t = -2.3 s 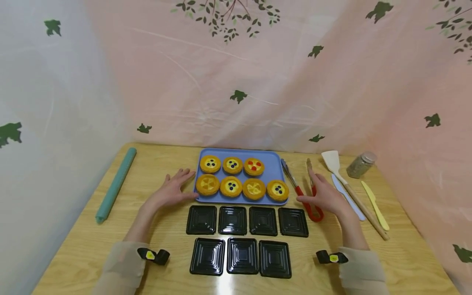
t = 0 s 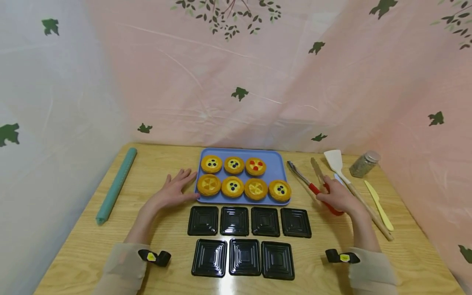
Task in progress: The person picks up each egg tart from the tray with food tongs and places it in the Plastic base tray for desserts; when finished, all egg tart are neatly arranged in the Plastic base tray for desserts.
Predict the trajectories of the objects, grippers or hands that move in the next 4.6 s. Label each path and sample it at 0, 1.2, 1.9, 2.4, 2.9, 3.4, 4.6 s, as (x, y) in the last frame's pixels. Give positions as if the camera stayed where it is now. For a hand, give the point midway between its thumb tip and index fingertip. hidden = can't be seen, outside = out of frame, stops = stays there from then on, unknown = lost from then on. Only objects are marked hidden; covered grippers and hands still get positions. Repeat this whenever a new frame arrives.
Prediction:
red-handled metal tongs: (318, 185) (306, 170) (276, 156) (250, 152) (241, 153) (239, 154) (238, 156)
right hand: (320, 187) (315, 174) (279, 164) (255, 155) (246, 155) (244, 155) (242, 157)

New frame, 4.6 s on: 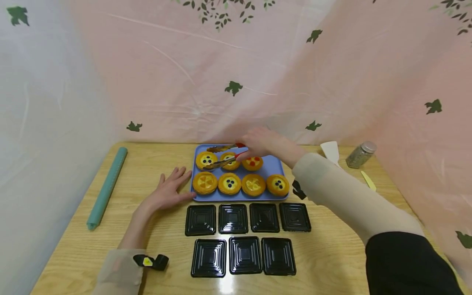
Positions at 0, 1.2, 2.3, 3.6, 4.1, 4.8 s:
red-handled metal tongs: (233, 153) (232, 149) (249, 199) (242, 218) stops
egg tart with three blueberries: (206, 161) (205, 154) (207, 200) (203, 221) stops
right hand: (238, 154) (238, 152) (254, 203) (248, 221) stops

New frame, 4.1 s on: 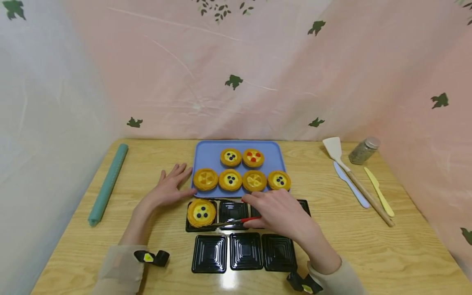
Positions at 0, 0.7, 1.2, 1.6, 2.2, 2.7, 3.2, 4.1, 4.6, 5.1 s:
red-handled metal tongs: (239, 211) (238, 211) (238, 212) (246, 200) (261, 150) (259, 148) (259, 150) (259, 150) (259, 150) (261, 141)
egg tart with three blueberries: (231, 157) (231, 157) (231, 157) (231, 157) (231, 157) (231, 157) (231, 157) (230, 157) (230, 157) (230, 146)
right hand: (245, 215) (244, 215) (244, 216) (253, 201) (265, 155) (265, 152) (266, 154) (265, 155) (265, 154) (265, 146)

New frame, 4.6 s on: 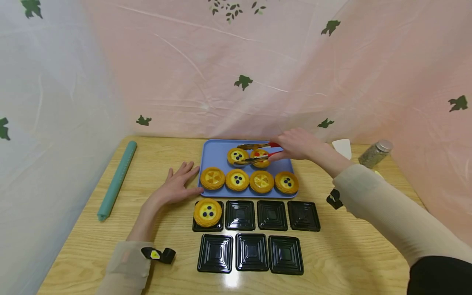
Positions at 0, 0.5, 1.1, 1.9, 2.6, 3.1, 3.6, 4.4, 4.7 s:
red-handled metal tongs: (267, 151) (269, 142) (280, 166) (282, 206) (283, 209) stops
egg tart with three blueberries: (237, 157) (238, 147) (242, 166) (242, 204) (244, 209) stops
right hand: (273, 155) (274, 147) (286, 173) (288, 212) (289, 216) stops

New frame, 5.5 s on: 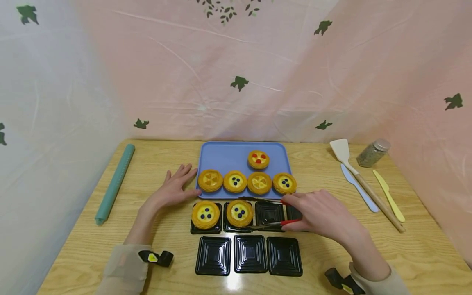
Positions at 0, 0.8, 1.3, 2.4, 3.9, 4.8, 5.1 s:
red-handled metal tongs: (278, 213) (292, 177) (293, 158) (288, 158) stops
right hand: (284, 218) (297, 184) (298, 162) (295, 162) stops

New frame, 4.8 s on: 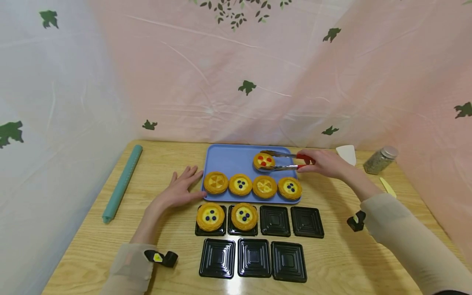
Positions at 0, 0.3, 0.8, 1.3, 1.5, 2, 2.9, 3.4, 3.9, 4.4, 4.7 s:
red-handled metal tongs: (293, 161) (294, 161) (300, 157) (310, 178) (310, 190) (313, 205) (315, 208) stops
egg tart with red fruit: (264, 162) (265, 161) (269, 155) (272, 174) (271, 190) (276, 208) (277, 213) stops
right hand: (298, 165) (300, 165) (305, 163) (313, 182) (314, 193) (318, 207) (321, 210) stops

